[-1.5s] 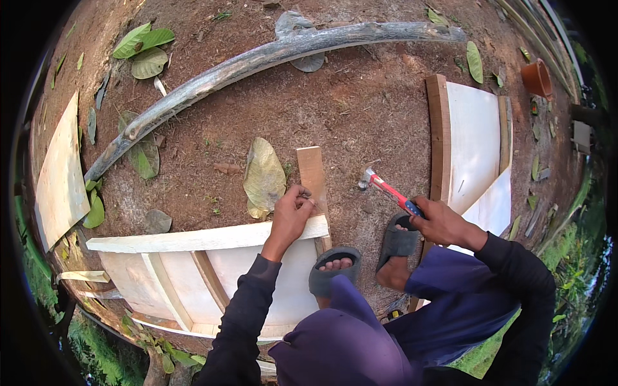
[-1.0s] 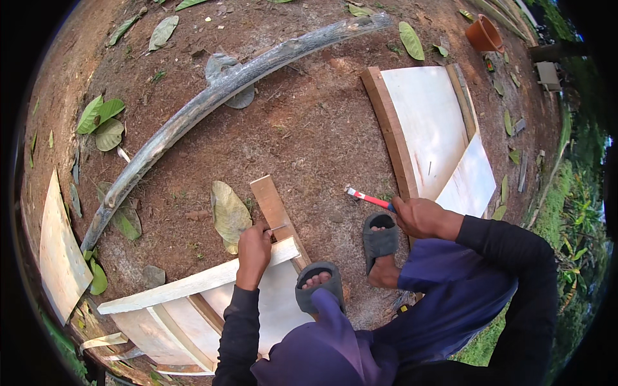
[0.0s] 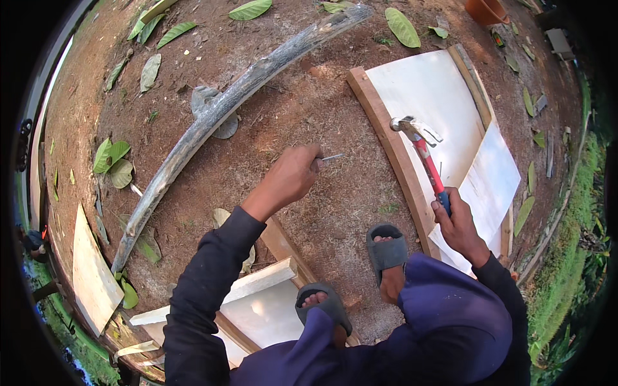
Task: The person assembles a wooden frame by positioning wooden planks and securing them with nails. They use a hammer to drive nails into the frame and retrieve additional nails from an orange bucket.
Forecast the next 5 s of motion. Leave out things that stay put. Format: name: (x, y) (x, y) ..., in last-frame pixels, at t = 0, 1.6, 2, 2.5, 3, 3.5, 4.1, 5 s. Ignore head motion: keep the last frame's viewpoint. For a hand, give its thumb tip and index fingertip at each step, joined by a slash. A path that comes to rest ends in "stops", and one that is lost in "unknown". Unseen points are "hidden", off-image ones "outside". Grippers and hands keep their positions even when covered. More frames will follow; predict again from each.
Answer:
red-handled claw hammer: (429, 166) (424, 161) (414, 165) (409, 162) (397, 177) (375, 180) (304, 230) (259, 204)
steel nail: (329, 158) (377, 140) (379, 137) (380, 138) (344, 148) (263, 227) (276, 246) (280, 247)
left hand: (314, 164)/(310, 164) (368, 145)/(361, 154) (372, 141)/(365, 151) (374, 142)/(368, 152) (343, 153)/(340, 150) (266, 228)/(269, 230) (282, 248)/(283, 245) (284, 249)/(288, 248)
right hand: (431, 203)/(434, 199) (414, 192)/(417, 194) (411, 195)/(412, 203) (405, 189)/(407, 199) (399, 204)/(400, 211) (398, 208)/(412, 211) (333, 253)/(345, 244) (281, 218)/(307, 221)

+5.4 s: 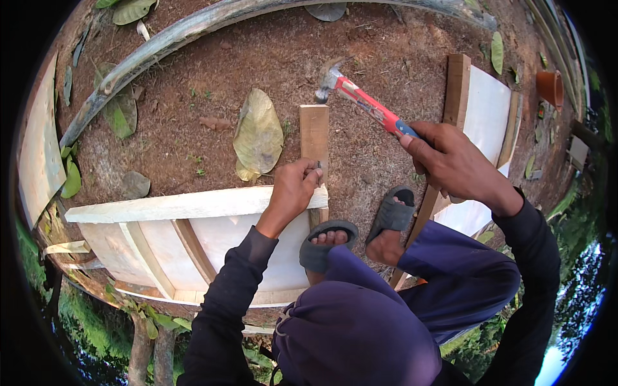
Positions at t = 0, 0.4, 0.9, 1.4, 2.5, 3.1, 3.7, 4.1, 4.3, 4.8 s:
red-handled claw hammer: (371, 105) (372, 143) (372, 92) (369, 121) (399, 164) (382, 222) (391, 184) (379, 114) (371, 106) (367, 87)
left hand: (317, 172)/(316, 171) (315, 172)/(314, 171) (314, 173)/(314, 173) (317, 173)/(316, 173) (260, 176)/(245, 189) (262, 176)/(248, 188) (261, 176)/(247, 189) (264, 177)/(252, 189) stops
right hand: (406, 136)/(417, 156) (407, 170)/(420, 184) (403, 133)/(414, 149) (396, 158)/(408, 171) (422, 206)/(416, 207) (391, 244)/(383, 257) (404, 229)/(408, 235) (409, 148)/(424, 173) (401, 140)/(421, 166) (398, 126)/(419, 154)

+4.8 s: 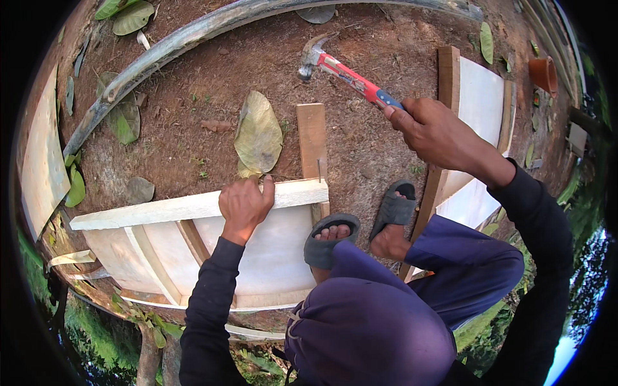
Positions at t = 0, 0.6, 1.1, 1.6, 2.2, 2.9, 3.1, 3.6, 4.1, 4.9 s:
red-handled claw hammer: (355, 81) (361, 135) (373, 74) (394, 36) (368, 109) (408, 30) (359, 165) (361, 173) (368, 137) (362, 183)
right hand: (388, 115)/(411, 141) (396, 151)/(420, 161) (409, 109)/(423, 131) (416, 76)/(426, 110) (399, 153)/(417, 161) (429, 65)/(431, 99) (395, 195)/(414, 197) (398, 190)/(415, 193) (409, 173)/(426, 186) (398, 198)/(414, 203)

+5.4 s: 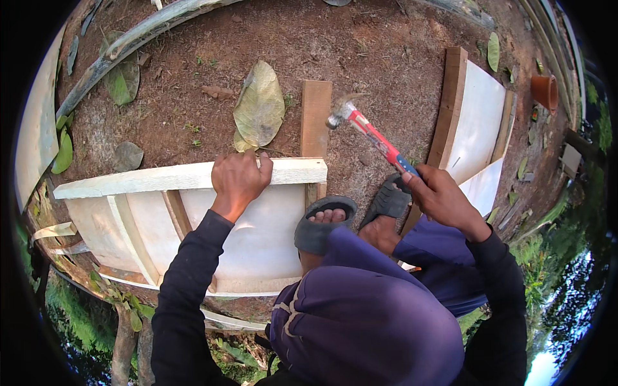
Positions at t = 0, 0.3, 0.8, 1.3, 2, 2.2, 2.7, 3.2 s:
red-handled claw hammer: (377, 138) (358, 169) (356, 174) (381, 153) (384, 155) (389, 152) (384, 149) (363, 122)
steel nail: hidden hidden hidden hidden (358, 80) (315, 100) (301, 142) (310, 147)
left hand: (262, 155)/(249, 165) (261, 156)/(249, 166) (263, 147)/(252, 154) (383, 18)/(388, 14) (366, 69)/(367, 70) (312, 97)/(319, 100) (306, 148)/(301, 152) (311, 150)/(306, 154)
right hand: (406, 173)/(417, 185) (383, 203)/(397, 206) (372, 217)/(376, 225) (383, 194)/(387, 202) (385, 192)/(391, 198) (391, 190)/(398, 196) (396, 190)/(403, 193) (403, 165)/(417, 170)

